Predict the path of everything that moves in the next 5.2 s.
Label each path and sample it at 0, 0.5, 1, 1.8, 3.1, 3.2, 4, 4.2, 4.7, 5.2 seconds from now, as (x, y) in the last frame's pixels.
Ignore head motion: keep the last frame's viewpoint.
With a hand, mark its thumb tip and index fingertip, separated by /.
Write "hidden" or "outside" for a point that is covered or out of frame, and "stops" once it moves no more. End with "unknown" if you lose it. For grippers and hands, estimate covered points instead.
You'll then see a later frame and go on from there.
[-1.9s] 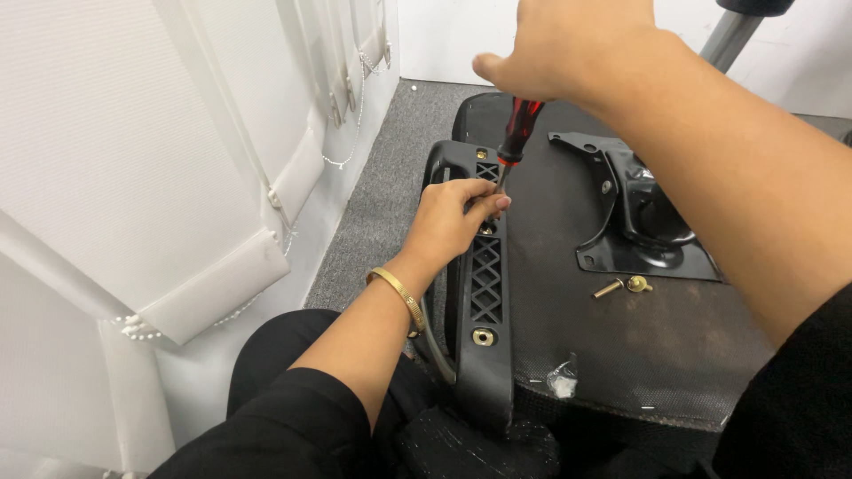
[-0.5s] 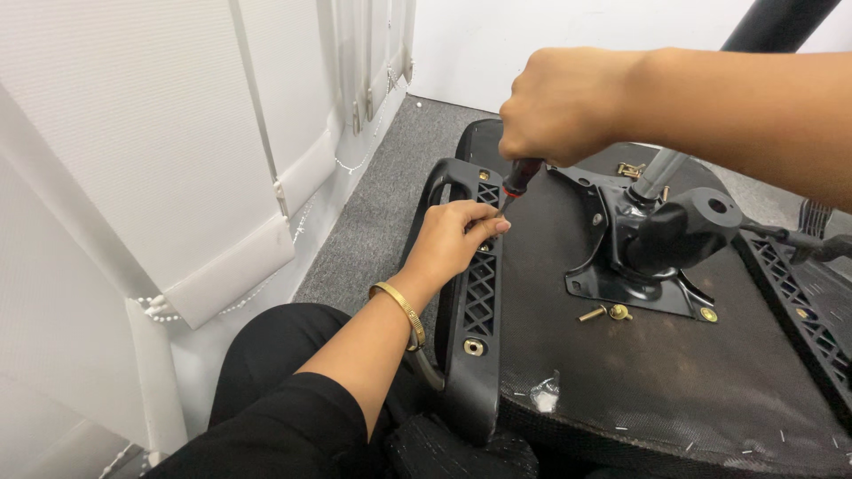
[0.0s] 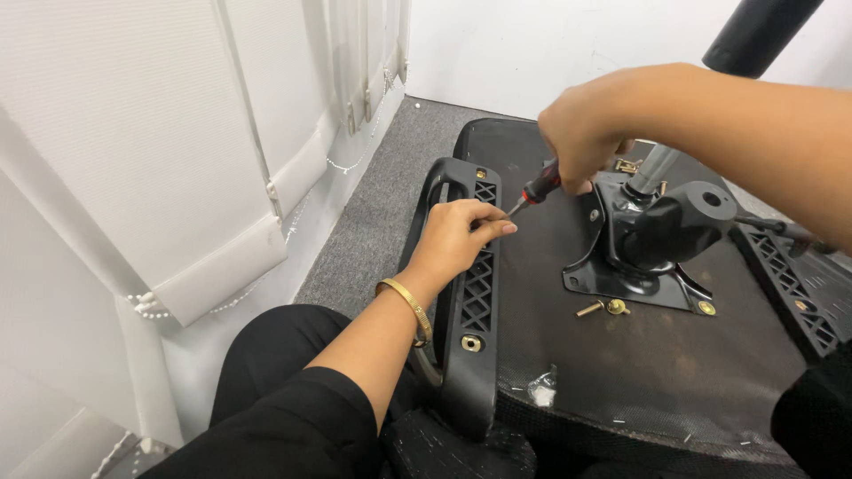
red and black screwdriver: (542, 184) (514, 206) (527, 185) (538, 181) (515, 181) (516, 180) (496, 176) (515, 173) (526, 174) (528, 174)
left hand: (511, 230)/(506, 222) (506, 236)/(493, 227) (507, 232)/(494, 224) (509, 233)/(495, 225) (507, 232)/(502, 220) (506, 233)/(502, 224) (452, 229)/(467, 207) (410, 263)/(400, 262) (437, 288)/(430, 289) (431, 292)/(433, 284)
right hand: (588, 195)/(600, 177) (551, 183)/(561, 183) (576, 177)/(578, 159) (570, 168)/(568, 158) (539, 152)/(554, 147) (542, 158)/(550, 149) (488, 147)/(510, 127) (499, 155)/(529, 132) (492, 158)/(536, 146) (501, 162)/(558, 119)

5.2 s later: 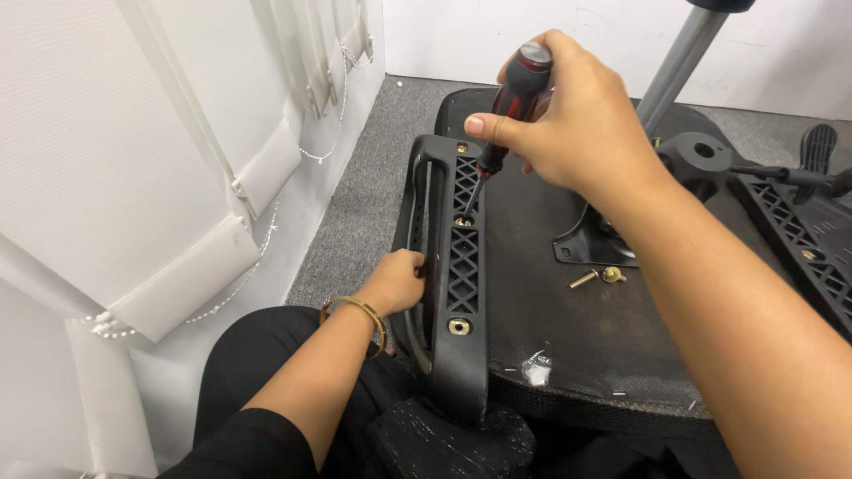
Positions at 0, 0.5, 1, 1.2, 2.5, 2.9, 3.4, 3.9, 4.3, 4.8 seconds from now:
red and black screwdriver: (499, 141) (492, 147) (496, 130) (498, 131) (518, 137) (554, 65) (500, 190) (494, 148) (497, 145) (487, 141)
black plastic armrest: (450, 269) (452, 272) (453, 272) (453, 272) (453, 249) (473, 183) (446, 278) (453, 275) stops
brass screw: (463, 221) (464, 220) (463, 219) (463, 219) (474, 206) (499, 141) (472, 240) (471, 226) stops
left hand: (422, 277)/(425, 269) (420, 282)/(427, 268) (420, 287)/(424, 280) (420, 287)/(425, 280) (423, 252)/(429, 247) (449, 133)/(460, 173) (451, 216)/(439, 241) (471, 241)/(454, 242) stops
right hand: (468, 131)/(524, 77) (489, 150)/(478, 111) (497, 89)/(503, 36) (503, 87)/(507, 39) (522, 102)/(541, 66) (569, 20)/(596, 4) (492, 175)/(524, 126) (487, 111)/(507, 73) (484, 109)/(500, 69) (479, 70)/(497, 43)

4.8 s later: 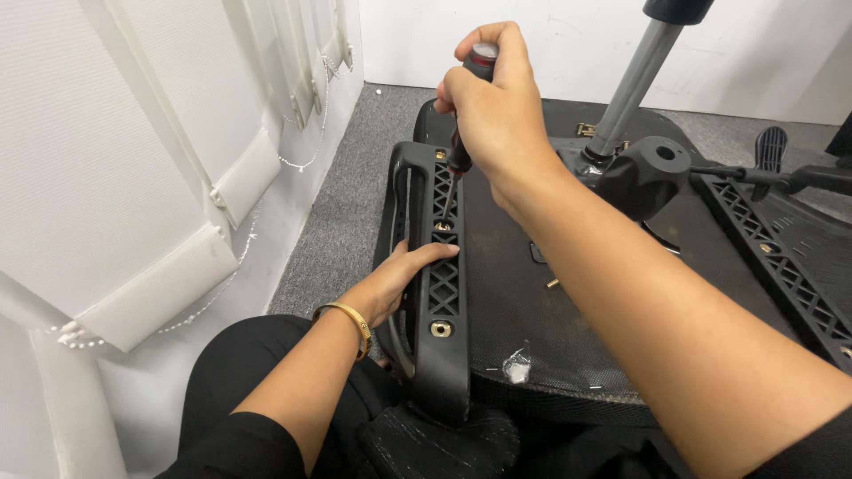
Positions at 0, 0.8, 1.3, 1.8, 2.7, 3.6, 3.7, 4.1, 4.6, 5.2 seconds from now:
red and black screwdriver: (461, 146) (471, 146) (450, 139) (476, 138) (456, 131) (468, 133) (469, 133) (468, 142) (468, 138) (462, 143)
left hand: (452, 250)/(430, 249) (451, 253)/(423, 247) (451, 254)/(423, 244) (445, 217)/(430, 169) (452, 197)/(451, 194) (448, 197)/(435, 197) (421, 193)/(414, 194) (409, 239)/(410, 269) (415, 241)/(415, 277) (444, 269)/(418, 272)
right hand: (450, 78)/(466, 51) (472, 30)/(483, 73) (422, 51)/(440, 77) (465, 59)/(500, 68) (446, 10)/(447, 66) (465, 98)/(462, 50) (473, 95)/(467, 43) (472, 112)/(467, 60) (467, 102)/(471, 57) (446, 118)/(472, 81)

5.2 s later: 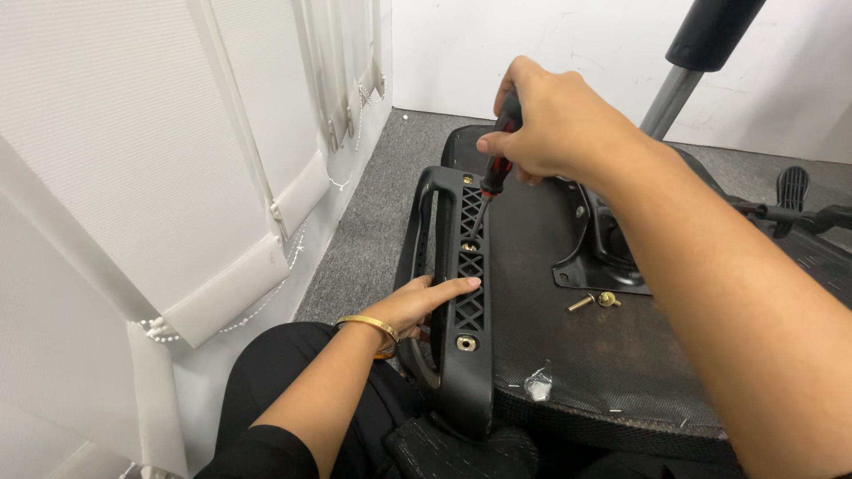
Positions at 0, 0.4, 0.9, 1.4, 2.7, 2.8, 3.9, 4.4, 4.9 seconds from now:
right hand: (486, 143)/(511, 112) (497, 144)/(505, 126) (511, 153)/(511, 127) (503, 131)/(498, 77) (515, 133)/(525, 84) (513, 130)/(525, 86) (497, 149)/(525, 104) (499, 142)/(499, 105) (498, 135)/(511, 88)

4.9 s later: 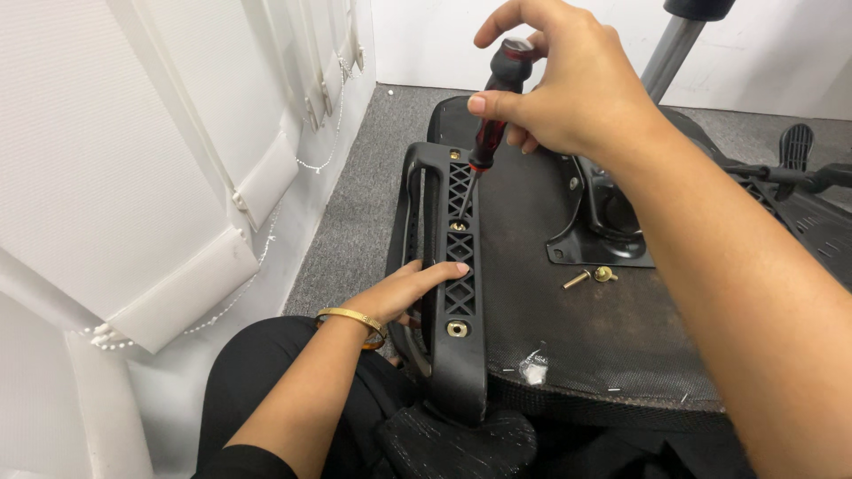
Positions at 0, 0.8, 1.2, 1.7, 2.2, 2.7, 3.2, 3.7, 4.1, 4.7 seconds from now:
red and black screwdriver: (489, 136) (495, 135) (492, 131) (489, 135) (501, 134) (497, 134) (493, 135) (494, 136) (505, 152) (498, 169)
right hand: (476, 103)/(489, 49) (496, 76)/(511, 47) (492, 79)/(507, 37) (495, 95)/(498, 44) (500, 84)/(515, 45) (494, 88)/(514, 48) (497, 97)/(501, 44) (513, 92)/(509, 41) (508, 127)/(524, 91) (492, 156)/(509, 115)

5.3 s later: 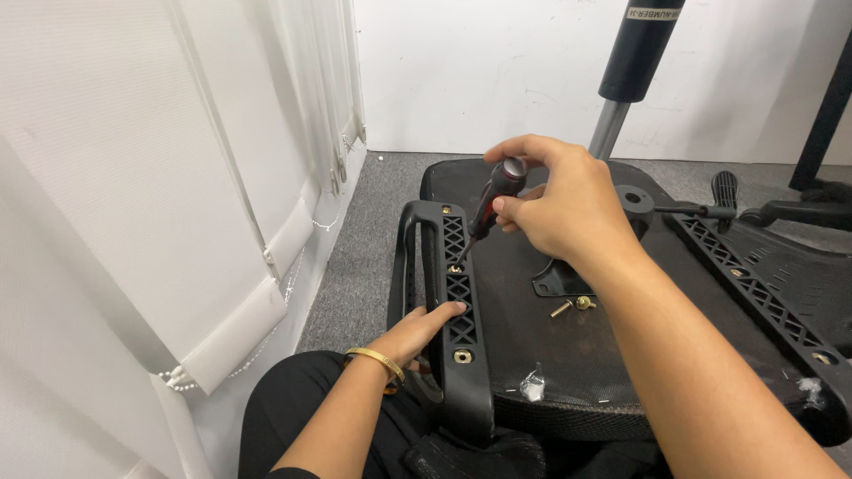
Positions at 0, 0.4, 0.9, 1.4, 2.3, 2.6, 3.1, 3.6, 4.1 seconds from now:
left hand: (461, 305)/(434, 313) (462, 310)/(438, 321) (462, 297)/(461, 315) (464, 300)/(442, 313) (464, 298)/(438, 308) (465, 299)/(435, 308) (466, 298)/(431, 306) (464, 297)/(440, 308) (462, 300)/(438, 308)
right hand: (498, 205)/(492, 159) (497, 193)/(501, 148) (498, 182)/(500, 144) (496, 183)/(501, 146) (485, 167)/(497, 134) (484, 172)/(480, 134) (469, 178)/(470, 139) (462, 177)/(466, 140) (483, 176)/(488, 129)

